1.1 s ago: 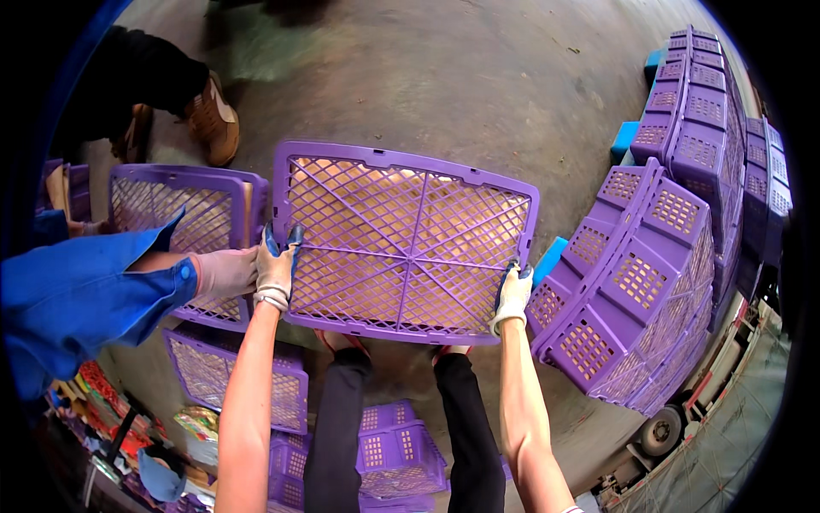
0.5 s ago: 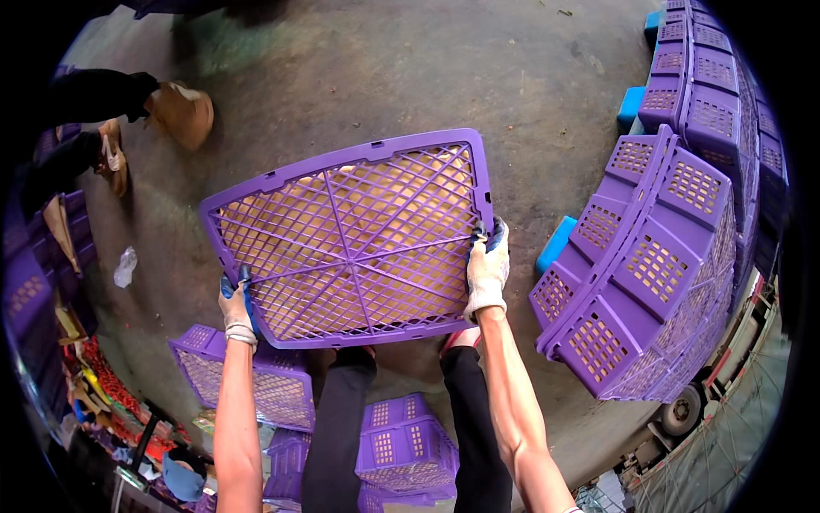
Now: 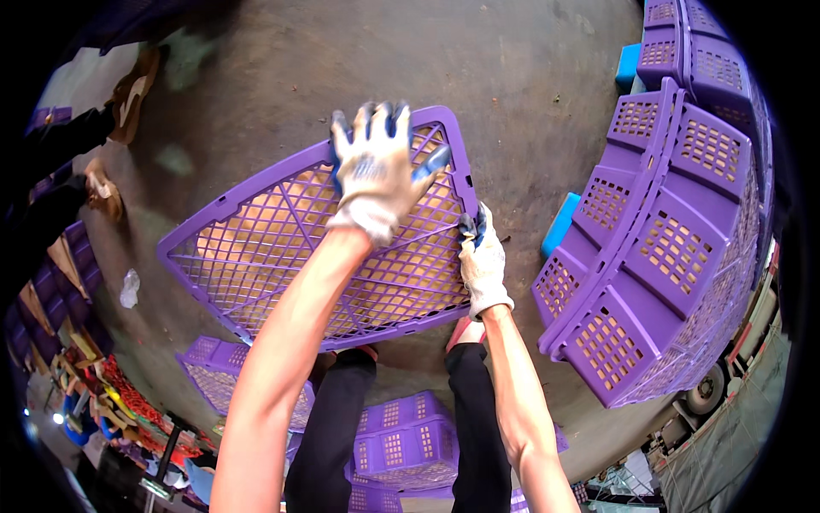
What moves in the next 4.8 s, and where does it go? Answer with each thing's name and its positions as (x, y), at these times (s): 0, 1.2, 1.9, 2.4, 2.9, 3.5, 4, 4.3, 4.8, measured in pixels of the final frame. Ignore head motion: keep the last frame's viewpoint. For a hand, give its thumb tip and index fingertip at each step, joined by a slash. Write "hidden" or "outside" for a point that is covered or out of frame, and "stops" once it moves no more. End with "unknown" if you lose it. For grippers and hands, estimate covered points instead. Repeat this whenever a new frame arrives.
purple plastic crate with lattice lid: (336, 244) (337, 247) (337, 254) (330, 254) (336, 254) (346, 289) (337, 292) (335, 292) (321, 297)
left hand: (446, 153)/(407, 106) (377, 152)/(356, 117) (316, 156)/(313, 143) (223, 185)/(219, 189) (251, 288)/(249, 284) (297, 213)/(274, 202) (296, 212)/(281, 201) (282, 229)/(263, 213) (262, 246)/(247, 241)
right hand: (469, 235)/(481, 205) (507, 216)/(496, 232) (346, 115)/(377, 124) (265, 159)/(291, 156) (370, 147)/(374, 131) (416, 242)/(425, 204) (312, 187)/(302, 162) (289, 162)/(320, 163) (300, 227)/(272, 190)

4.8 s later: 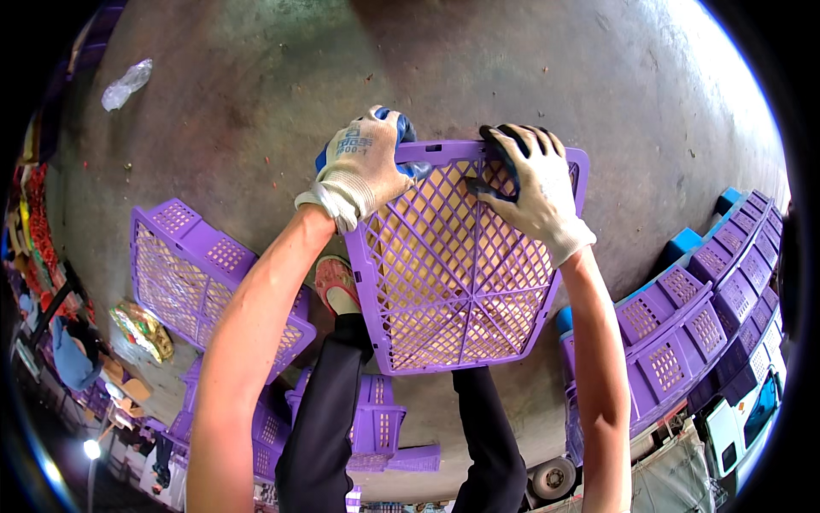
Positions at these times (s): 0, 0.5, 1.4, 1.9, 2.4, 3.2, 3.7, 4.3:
purple plastic crate with lattice lid: (466, 267) (469, 265) (491, 224) (480, 245) (479, 244) (480, 226) (434, 306) (258, 421)
left hand: (419, 162)/(398, 140) (401, 132)/(386, 136) (464, 145)/(446, 123) (527, 158)/(501, 136) (437, 107)/(418, 109) (357, 254)/(341, 248) (278, 370)/(258, 352) (302, 444)/(304, 432)
right hand: (488, 185)/(498, 130) (424, 124)/(443, 135) (620, 213)/(617, 208) (586, 223)/(614, 211) (554, 123)/(558, 144) (592, 266)/(584, 259) (633, 263)/(625, 274) (93, 324)/(100, 259)

